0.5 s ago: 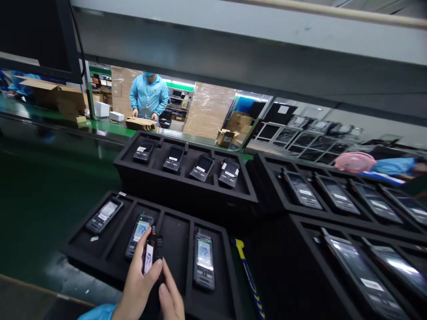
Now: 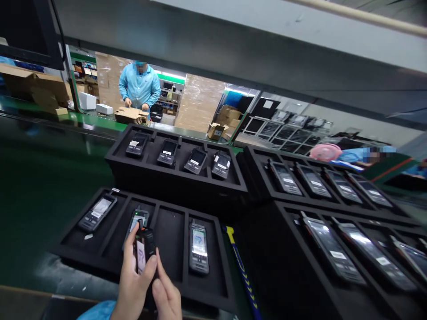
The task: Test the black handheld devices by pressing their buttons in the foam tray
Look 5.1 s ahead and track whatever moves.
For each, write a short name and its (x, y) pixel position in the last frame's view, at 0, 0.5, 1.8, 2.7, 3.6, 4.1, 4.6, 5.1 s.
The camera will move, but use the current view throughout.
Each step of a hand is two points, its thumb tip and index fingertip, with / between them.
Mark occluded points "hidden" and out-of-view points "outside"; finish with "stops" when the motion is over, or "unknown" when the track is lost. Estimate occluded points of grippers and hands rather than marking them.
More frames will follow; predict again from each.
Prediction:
black handheld radio with screen: (145, 260) (141, 264) (173, 244) stops
black handheld radio with screen: (198, 247) (198, 247) (196, 248) (157, 268) (160, 274) stops
left hand: (151, 249)/(135, 225) (147, 249)/(129, 226) (175, 239)/(172, 221) (163, 251)/(151, 226) (164, 260)/(149, 232) (153, 253)/(152, 233) (159, 278)/(154, 234) (152, 268)/(152, 234)
right hand: (157, 279)/(153, 252) (151, 288)/(150, 255) (201, 252)/(210, 237) (161, 310)/(163, 294) (180, 293)/(176, 263) outside/(169, 269) outside/(168, 271) outside/(168, 268)

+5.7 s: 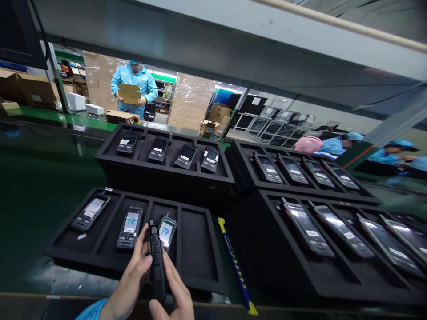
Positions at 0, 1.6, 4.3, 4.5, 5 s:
black handheld radio with screen: (157, 263) (157, 259) (199, 241) stops
left hand: (150, 250)/(145, 227) (157, 263)/(142, 228) (95, 255)/(99, 243) stops
right hand: (151, 299)/(164, 255) (168, 267)/(157, 252) (149, 254)/(146, 241) (138, 248)/(133, 236) (137, 246)/(132, 239)

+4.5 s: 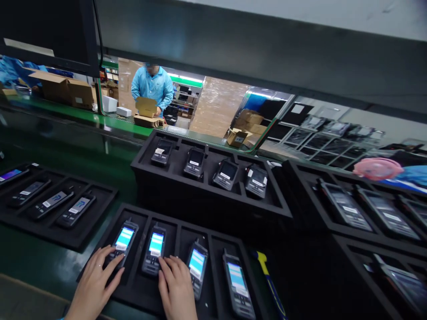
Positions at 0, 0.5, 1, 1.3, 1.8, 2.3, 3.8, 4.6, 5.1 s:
left hand: (118, 268)/(123, 255) (118, 266)/(124, 254) (119, 265)/(123, 257) (128, 248)/(127, 228) (133, 243)/(131, 227) (133, 245)/(132, 231) (167, 285)/(173, 266) (189, 297)/(198, 287) (187, 297)/(198, 287)
right hand: (163, 273)/(159, 257) (162, 270)/(156, 260) (162, 269)/(156, 261) (164, 254)/(163, 237) (160, 249)/(162, 234) (164, 251)/(162, 239) (245, 297)/(247, 281) (248, 318)/(240, 304) (245, 311)/(239, 305)

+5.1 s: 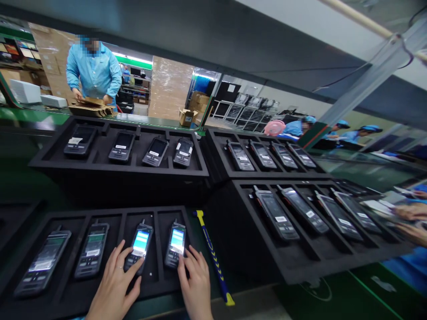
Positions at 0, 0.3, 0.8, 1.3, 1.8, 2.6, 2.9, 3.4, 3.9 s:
left hand: (133, 272)/(143, 259) (134, 272)/(144, 259) (144, 253)/(144, 231) (144, 253)/(144, 233) (147, 254)/(145, 234) (141, 255)/(139, 238) (142, 256)/(145, 245) (141, 255)/(140, 239) (141, 254)/(139, 234)
right hand: (180, 259)/(178, 256) (181, 260)/(178, 259) (175, 246)/(180, 233) (174, 243)/(178, 229) (180, 246)/(181, 234) (182, 247)/(178, 238) stops

